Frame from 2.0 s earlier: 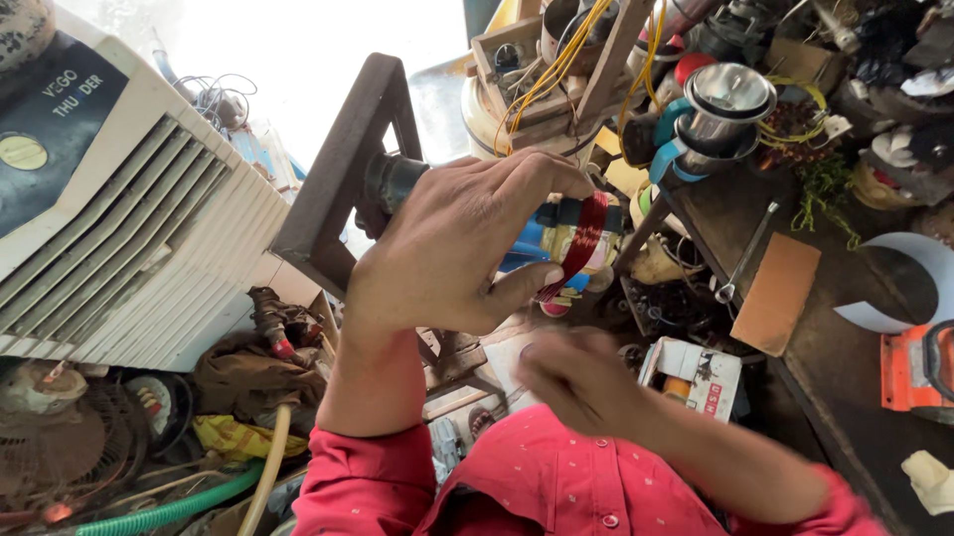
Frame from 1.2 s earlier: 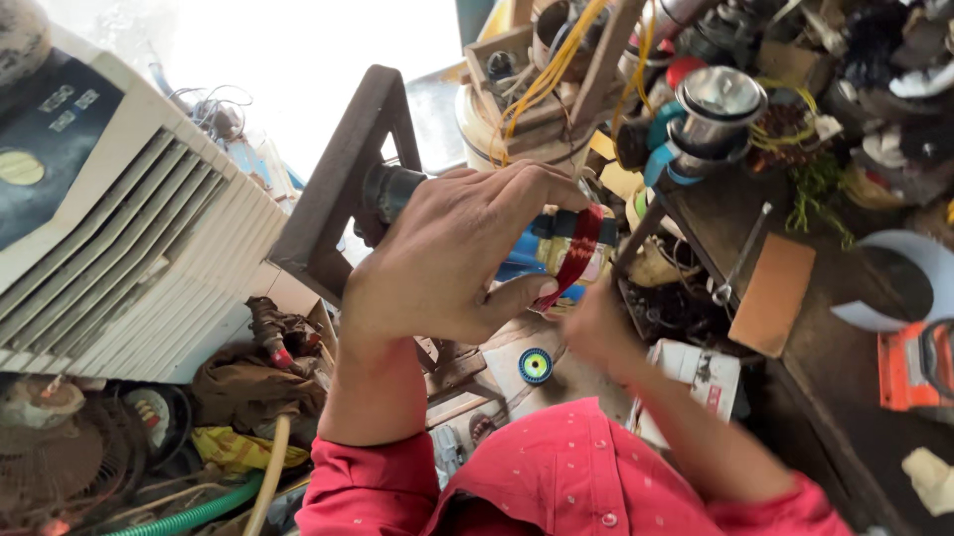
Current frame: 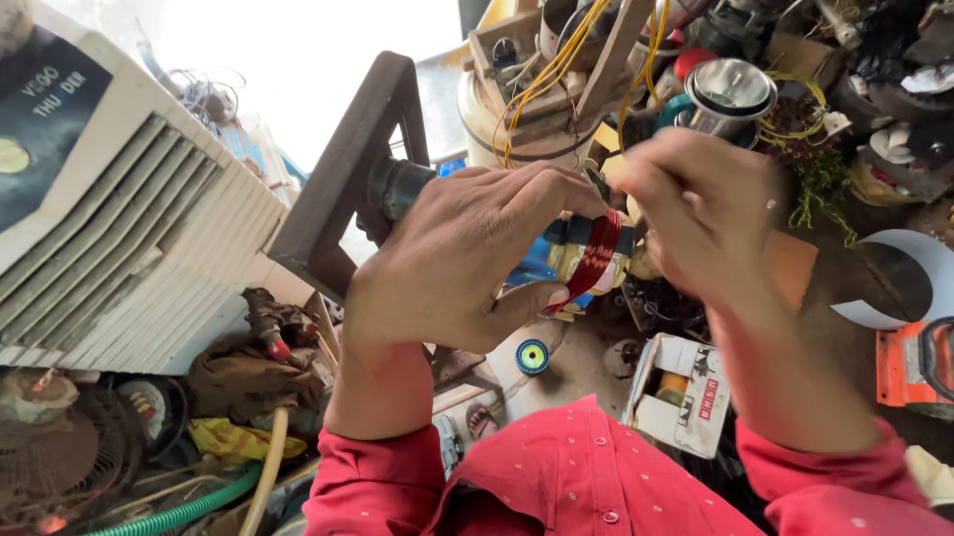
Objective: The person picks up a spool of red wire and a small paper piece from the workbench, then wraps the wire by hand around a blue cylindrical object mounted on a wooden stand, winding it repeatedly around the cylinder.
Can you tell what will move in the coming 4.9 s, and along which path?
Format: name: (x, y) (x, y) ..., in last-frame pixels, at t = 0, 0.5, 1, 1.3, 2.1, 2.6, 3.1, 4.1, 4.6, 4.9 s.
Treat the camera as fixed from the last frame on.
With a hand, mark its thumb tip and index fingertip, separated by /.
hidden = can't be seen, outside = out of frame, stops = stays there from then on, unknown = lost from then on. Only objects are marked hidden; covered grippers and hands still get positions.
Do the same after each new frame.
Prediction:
red copper winding wire: (595, 255) (579, 256) (579, 253) (598, 257) (602, 245) (590, 244) (574, 246) (580, 251) (578, 253) (589, 253)
left hand: (563, 302)/(579, 211) (542, 304)/(562, 209) (541, 308)/(567, 210) (545, 299)/(582, 212) (568, 287)/(592, 201) (550, 287)/(588, 193) (545, 290)/(564, 197) (539, 305)/(573, 197) (541, 310)/(573, 202) (549, 313)/(585, 202)
right hand: (637, 203)/(632, 205) (585, 195)/(586, 203) (553, 260)/(578, 198) (618, 278)/(620, 282) (562, 389)/(569, 392) (602, 372)/(612, 372) (615, 277)/(620, 275) (612, 189)/(609, 198) (587, 194)/(586, 192) (617, 314)/(620, 318)

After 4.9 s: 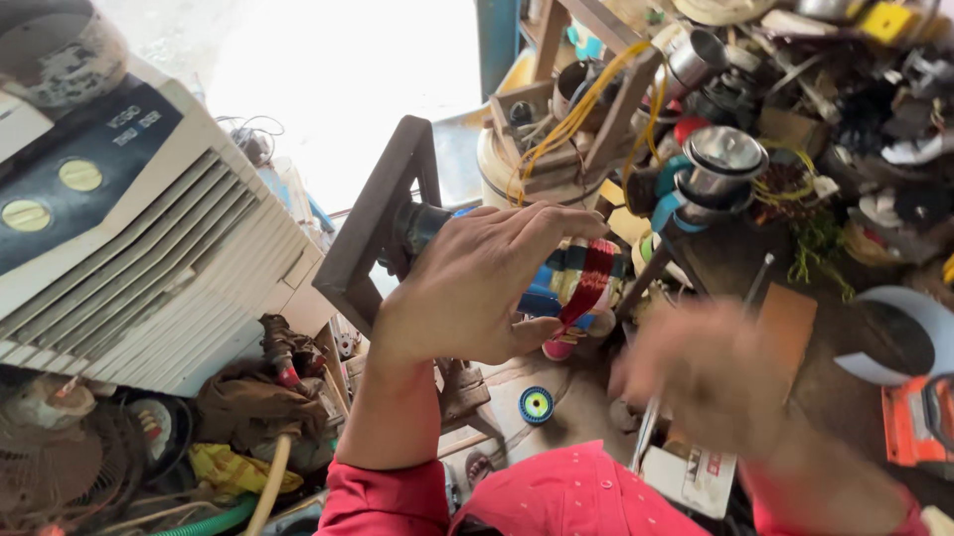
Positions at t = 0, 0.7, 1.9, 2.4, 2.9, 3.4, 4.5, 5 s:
red copper winding wire: (592, 280) (574, 275) (595, 268) (591, 277) (592, 268) (611, 274) (578, 265) (581, 258)
left hand: (554, 329)/(588, 227) (532, 326)/(568, 220) (564, 320)/(594, 202) (555, 317)/(588, 220) (564, 302)/(589, 210) (571, 307)/(605, 217) (548, 306)/(574, 208) (550, 302)/(571, 201)
right hand: (618, 341)/(621, 347) (542, 299)/(558, 280) (680, 288)/(668, 305) (642, 248)/(638, 256) (607, 225)/(605, 233) (580, 277)/(591, 237) (520, 358)/(531, 332) (519, 355)/(519, 350)

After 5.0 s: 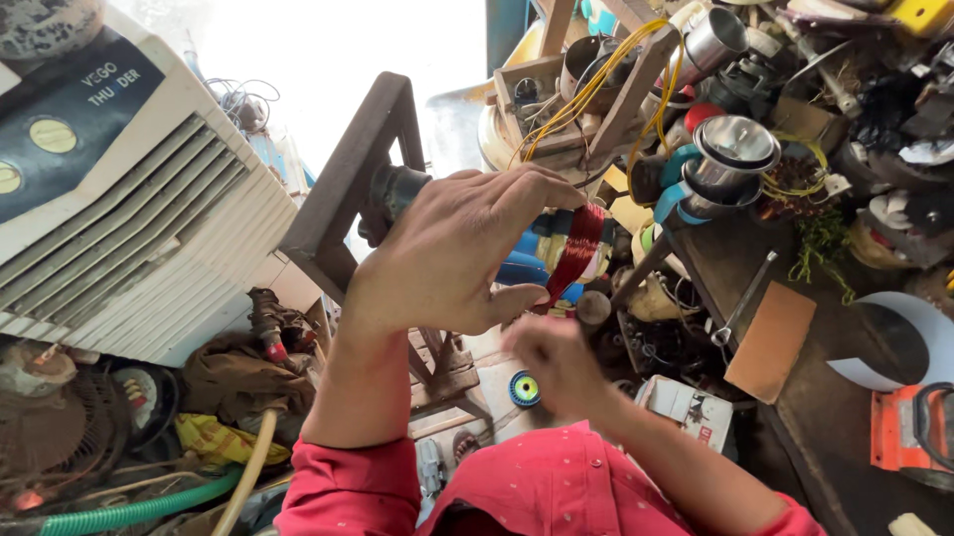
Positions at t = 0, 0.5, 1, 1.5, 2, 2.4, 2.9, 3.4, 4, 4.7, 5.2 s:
red copper winding wire: (578, 250) (570, 251) (568, 247) (582, 239) (570, 244) (570, 255) (570, 265) (580, 244) (569, 250) (558, 259) (541, 254)
left hand: (543, 296)/(571, 190) (534, 297)/(562, 191) (524, 287)/(562, 191) (551, 272)/(569, 177) (529, 284)/(557, 184) (520, 297)/(559, 196) (514, 302)/(551, 214) (526, 282)/(549, 201) (520, 289)/(548, 200) (517, 301)/(545, 205) (496, 295)/(529, 208)
right hand: (509, 346)/(509, 340) (509, 358)/(511, 363) (535, 370)/(542, 373) (560, 364)/(565, 367) (558, 357)/(564, 358) (521, 328)/(527, 316) (521, 323)/(518, 323) (523, 335)/(533, 325) (566, 356)/(575, 362) (581, 248)/(585, 230) (568, 237)/(557, 226)

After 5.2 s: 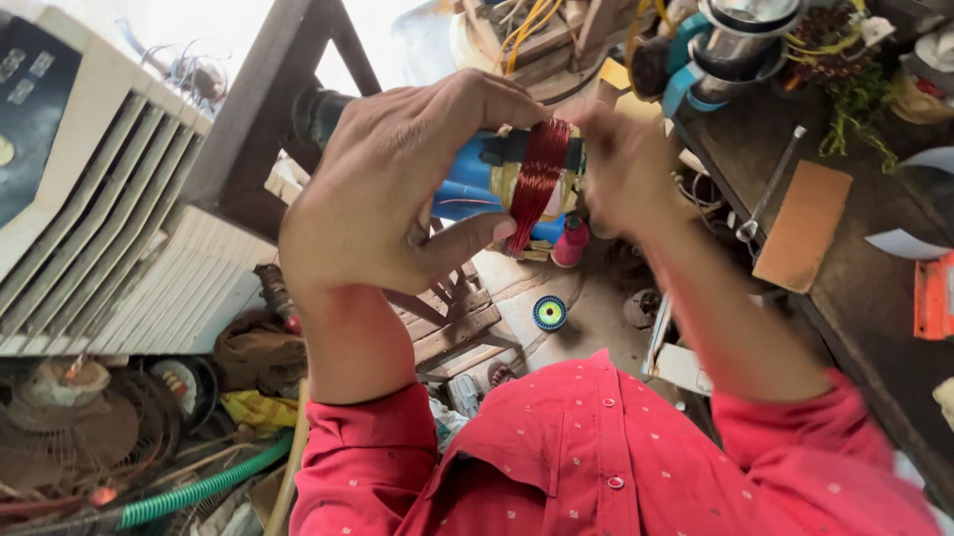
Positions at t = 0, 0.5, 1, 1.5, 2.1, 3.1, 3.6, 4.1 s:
red copper winding wire: (538, 179) (504, 156) (558, 153) (575, 165) (583, 157) (554, 146) (578, 138) (581, 135)
left hand: (492, 238)/(511, 126) (484, 210)/(471, 101) (522, 201)/(542, 82) (533, 210)/(565, 87) (532, 205)/(566, 87) (529, 186)/(540, 67) (547, 177)/(553, 58) (539, 173)/(547, 60)
right hand: (568, 152)/(554, 142) (518, 92)/(528, 96) (602, 102)/(605, 105) (615, 128)/(612, 115) (560, 187)/(579, 152) (550, 175)/(552, 151) (539, 187)/(570, 156) (536, 178)/(540, 156)

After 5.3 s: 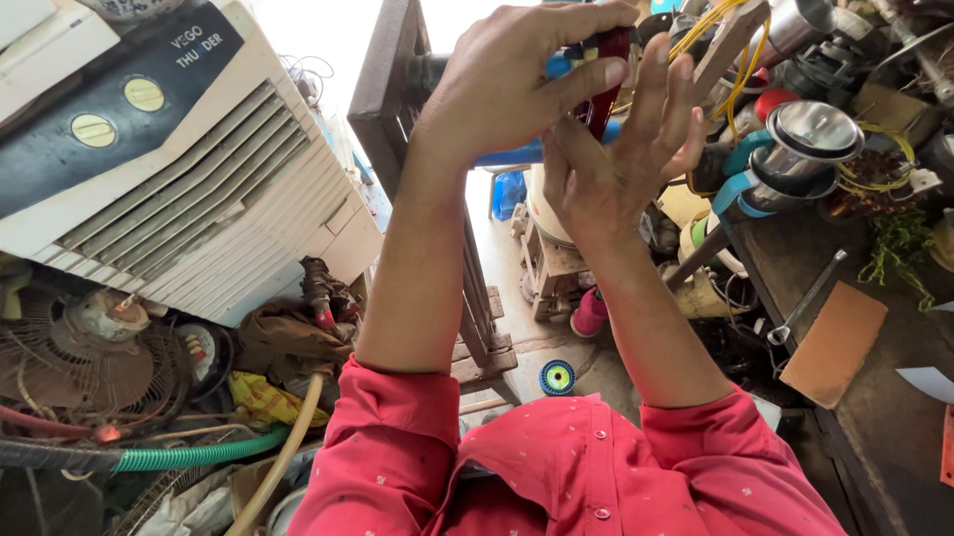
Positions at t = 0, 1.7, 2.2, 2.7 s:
right hand: (550, 124)/(553, 121) (450, 217)/(505, 157) (708, 345)/(733, 330) outside

